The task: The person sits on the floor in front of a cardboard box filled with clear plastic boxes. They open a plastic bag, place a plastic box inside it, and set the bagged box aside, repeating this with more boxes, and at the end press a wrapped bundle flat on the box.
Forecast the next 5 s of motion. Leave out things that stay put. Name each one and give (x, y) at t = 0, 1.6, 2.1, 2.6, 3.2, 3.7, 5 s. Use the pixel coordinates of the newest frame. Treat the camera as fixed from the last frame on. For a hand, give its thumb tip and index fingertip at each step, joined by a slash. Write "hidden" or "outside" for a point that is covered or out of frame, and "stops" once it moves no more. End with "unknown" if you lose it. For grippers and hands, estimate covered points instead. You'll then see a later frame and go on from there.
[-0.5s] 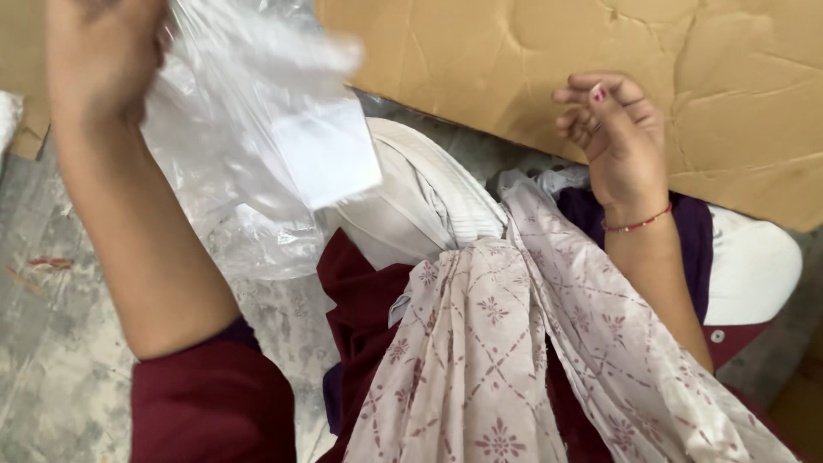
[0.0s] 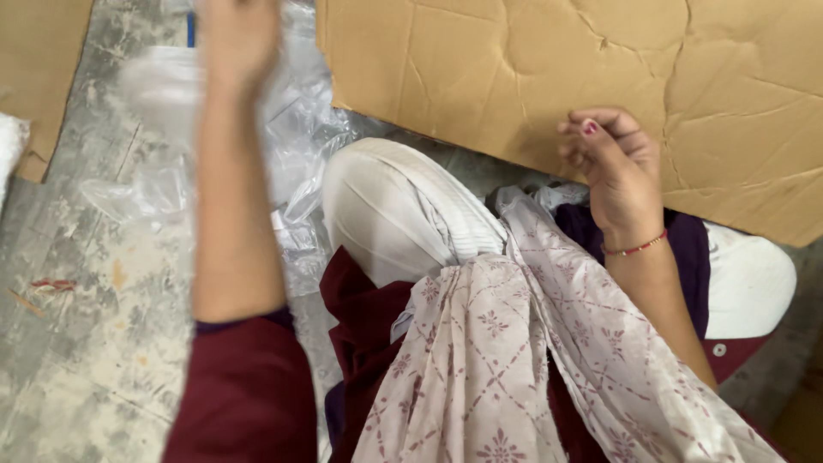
clear plastic bag: hidden (587, 166) (634, 9) (701, 57) (430, 288) (443, 193) hidden
right hand: (588, 121)/(579, 113) (742, 131)/(713, 140) unknown

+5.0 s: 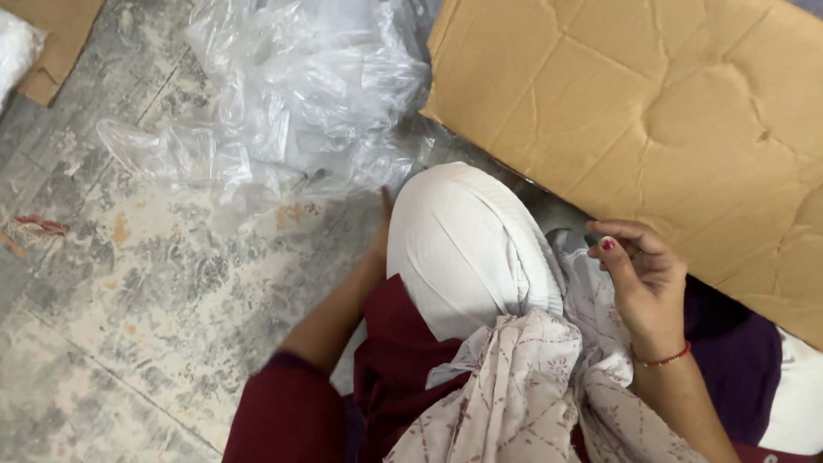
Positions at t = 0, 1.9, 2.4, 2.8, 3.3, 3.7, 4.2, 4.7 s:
white bundle wrapped in clear plastic: (15, 51) hidden hidden hidden (56, 75) (469, 29) (729, 113) (651, 125)
right hand: (607, 241)/(601, 228) (338, 212)/(318, 191) (386, 246)/(363, 229) (421, 244)/(414, 240) (340, 216)/(345, 194) (646, 177)/(613, 90) (751, 212)/(732, 180) (711, 239)/(705, 209)

